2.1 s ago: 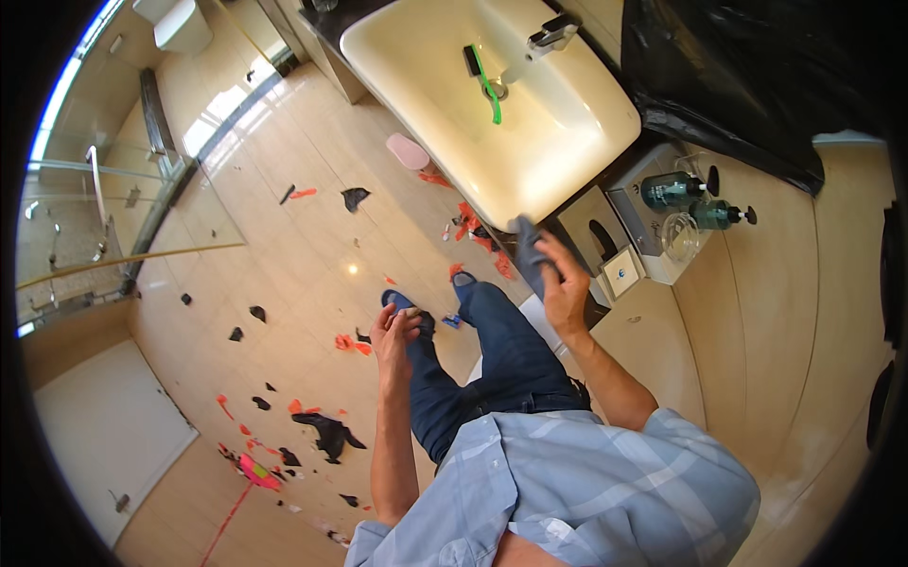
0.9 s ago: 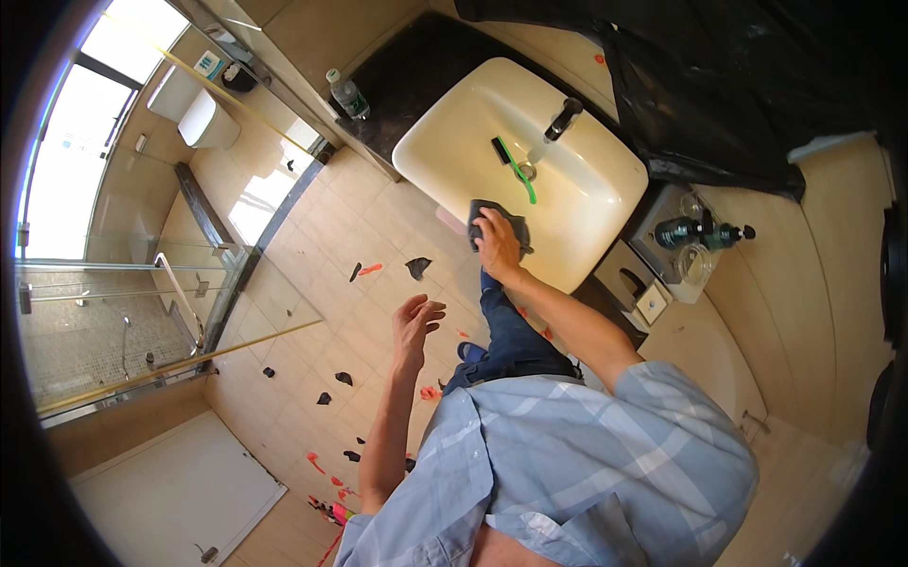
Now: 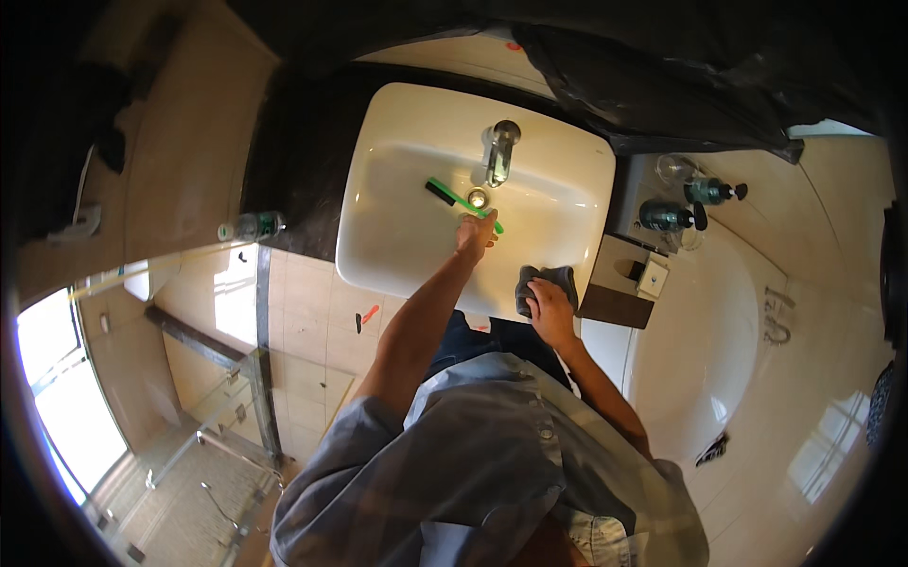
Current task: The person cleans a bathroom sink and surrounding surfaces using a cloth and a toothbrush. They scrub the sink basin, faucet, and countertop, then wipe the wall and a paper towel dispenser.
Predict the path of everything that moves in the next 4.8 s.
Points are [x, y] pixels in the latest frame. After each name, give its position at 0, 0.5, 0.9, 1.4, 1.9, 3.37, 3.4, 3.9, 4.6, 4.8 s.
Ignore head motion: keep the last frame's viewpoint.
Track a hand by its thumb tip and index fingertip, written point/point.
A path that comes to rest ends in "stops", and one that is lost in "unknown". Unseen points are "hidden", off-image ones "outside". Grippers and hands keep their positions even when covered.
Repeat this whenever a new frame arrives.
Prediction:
dark gray cloth: [546, 288] [531, 274] [487, 240] [485, 249] [483, 274] [593, 309] [590, 310] [575, 302] [581, 287] [585, 288]
green cleaning brush with black bristles: [464, 204] [472, 217] [509, 225] [506, 229] [478, 247] [638, 313] [637, 312] [647, 305] stops
left hand: [493, 211]/[488, 224] [483, 235]/[487, 246] [497, 273]/[496, 289] [506, 293]/[504, 295] [484, 239]/[475, 259] [543, 290]/[540, 291] [539, 288]/[538, 289] [526, 276]/[526, 279] stops
right hand: [530, 301]/[533, 285] [544, 263]/[545, 255] [487, 239]/[491, 226] [483, 256]/[488, 246] [484, 282]/[479, 275] [590, 309]/[598, 307] [590, 308]/[598, 305] [590, 297]/[591, 292] [585, 283]/[588, 274] [587, 287]/[591, 281]

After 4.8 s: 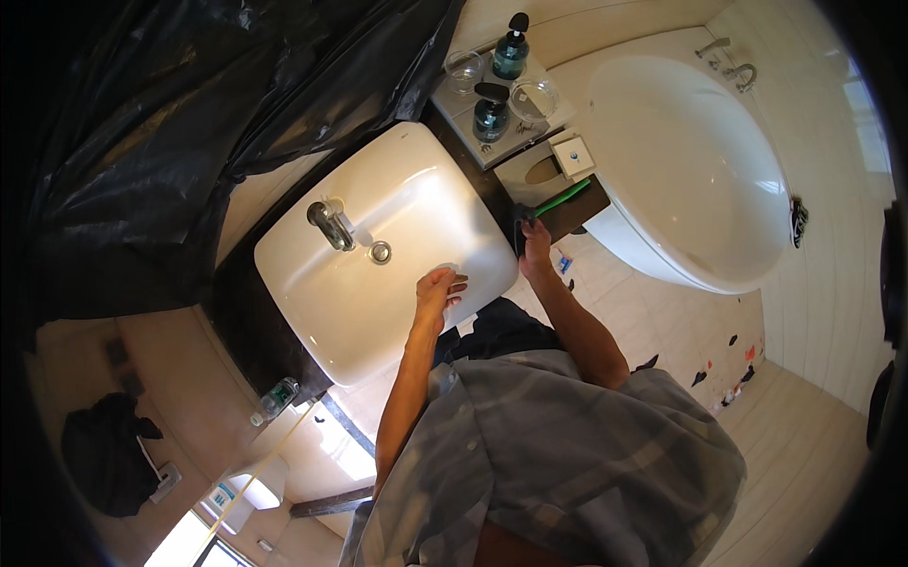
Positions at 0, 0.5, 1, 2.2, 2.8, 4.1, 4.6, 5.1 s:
dark gray cloth: [521, 227] [487, 224] [463, 178] [422, 123] [423, 153] [449, 175] [510, 240] [497, 213]
left hand: [452, 271]/[457, 271] [450, 264]/[456, 264] [463, 229]/[468, 229] [423, 239]/[427, 239] [425, 248]/[430, 248] [445, 257]/[448, 256] [447, 282]/[451, 280] [455, 314]/[462, 314]
right hand: [521, 224]/[519, 216] [484, 218]/[490, 214] [453, 174]/[465, 179] [407, 127]/[409, 121] [414, 180]/[414, 154] [454, 204]/[448, 174] [496, 246]/[514, 229] [495, 207]/[497, 213]

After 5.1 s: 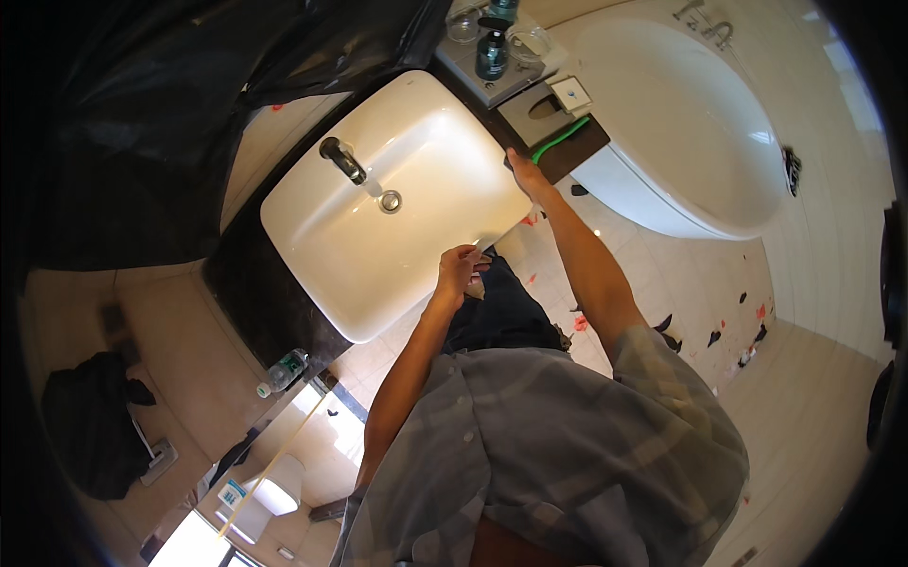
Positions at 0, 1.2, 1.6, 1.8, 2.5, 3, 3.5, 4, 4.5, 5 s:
dark gray cloth: [509, 159] [487, 253] [488, 257] [463, 276] [433, 283] [372, 325] [381, 321] [337, 276] [347, 291] [326, 233]
left hand: [477, 251]/[483, 252] [472, 273]/[488, 269] [464, 270]/[473, 263] [450, 283]/[456, 278] [423, 299]/[423, 269] [372, 331]/[369, 311] [381, 319]/[385, 314] [333, 274]/[335, 271] [350, 293]/[353, 287] [338, 239]/[326, 228]
right hand: [508, 150]/[509, 161] [475, 237]/[475, 237] [479, 250]/[481, 255] [458, 272]/[461, 276] [415, 275]/[416, 277] [415, 270]/[418, 273] [396, 284]/[398, 284] [379, 287]/[380, 285] [339, 236]/[331, 234] [322, 203]/[305, 202]

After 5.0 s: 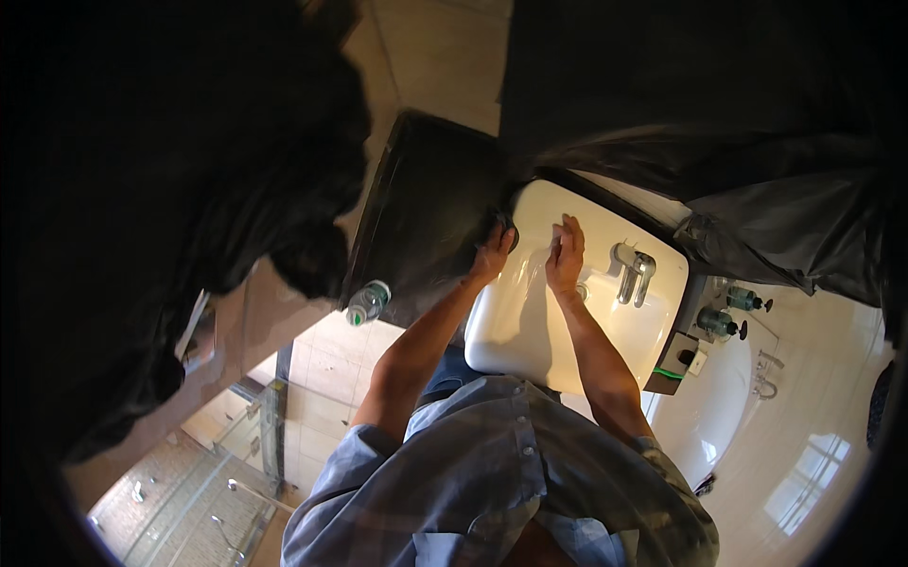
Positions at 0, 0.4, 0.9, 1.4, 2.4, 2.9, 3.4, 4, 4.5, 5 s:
dark gray cloth: [502, 231] [521, 196] [533, 191] [527, 197] [546, 222] [565, 213] [582, 246] [642, 267] [619, 225] [660, 265]
left hand: [505, 248]/[507, 229] [525, 188]/[520, 182] [545, 184]/[538, 179] [531, 226]/[526, 203] [553, 246]/[554, 231] [516, 245]/[523, 233] [531, 263]/[531, 246] [557, 280]/[552, 261] [561, 285]/[554, 264] [568, 297]/[563, 276]
right hand: [561, 243]/[558, 227] [556, 241]/[554, 231] [550, 243]/[551, 232] [563, 252]/[567, 238] [561, 265]/[568, 244] [542, 214]/[562, 193] [574, 264]/[581, 241] [630, 268]/[640, 253] [610, 241]/[599, 223] [645, 266]/[657, 249]

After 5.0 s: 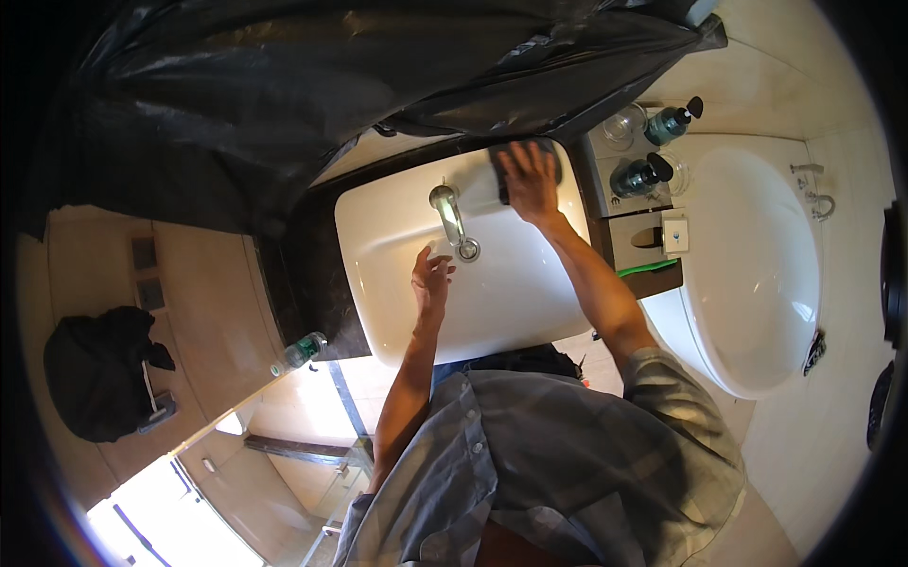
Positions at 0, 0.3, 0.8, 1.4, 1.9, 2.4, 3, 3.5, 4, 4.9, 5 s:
dark gray cloth: [525, 166] [497, 195] [527, 170] [442, 188] [449, 217] [431, 199] [428, 185] [439, 190] [467, 199] [455, 230] [453, 226]
left hand: [442, 263]/[432, 247] [449, 268]/[436, 252] [457, 265]/[447, 250] [458, 253]/[447, 241] [450, 249]/[440, 235] [450, 243]/[439, 234] [455, 238]/[450, 230] [451, 242]/[445, 233] [453, 244]/[447, 233] [444, 252]/[439, 243] [444, 252]/[439, 243]
right hand: [509, 179]/[505, 155] [474, 217]/[476, 190] [529, 167]/[530, 158] [432, 198]/[426, 175] [455, 253]/[441, 216] [425, 181]/[428, 168] [437, 196]/[441, 190] [437, 191]/[445, 185] [450, 174]/[462, 173] [461, 235]/[459, 215] [457, 237]/[456, 216]

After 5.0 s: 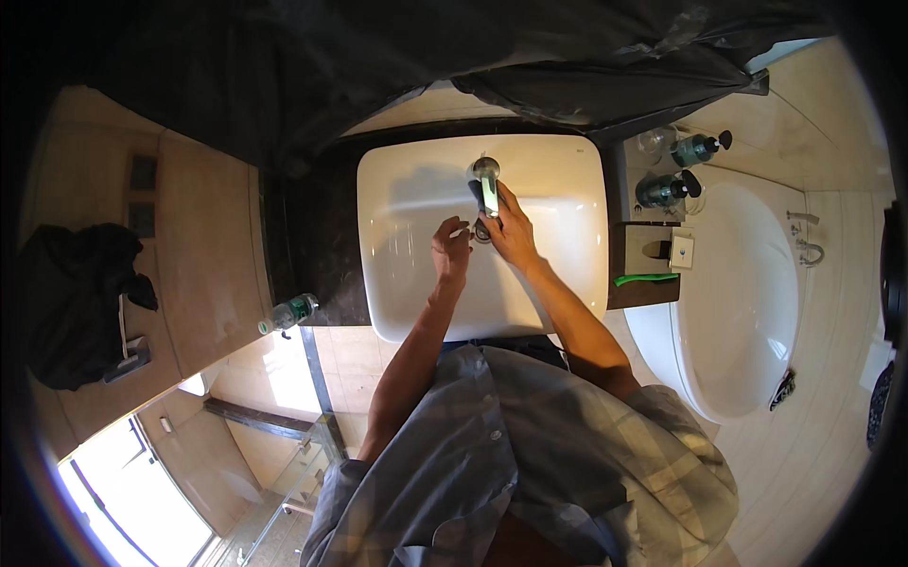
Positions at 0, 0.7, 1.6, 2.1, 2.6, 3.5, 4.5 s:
dark gray cloth: [482, 203] [495, 211] [466, 137] [458, 178] [577, 184] [549, 217] [448, 306]
left hand: [464, 228]/[458, 218] [477, 232]/[468, 223] [467, 220]/[463, 212] [452, 232]/[445, 224] [454, 248]/[446, 240] [471, 261]/[465, 251] [437, 260]/[435, 249]
right hand: [485, 214]/[488, 193] [486, 203]/[483, 188] [467, 151]/[464, 138] [456, 208]/[449, 181] [567, 207]/[560, 173] [543, 238]/[541, 217] [444, 326]/[441, 311]

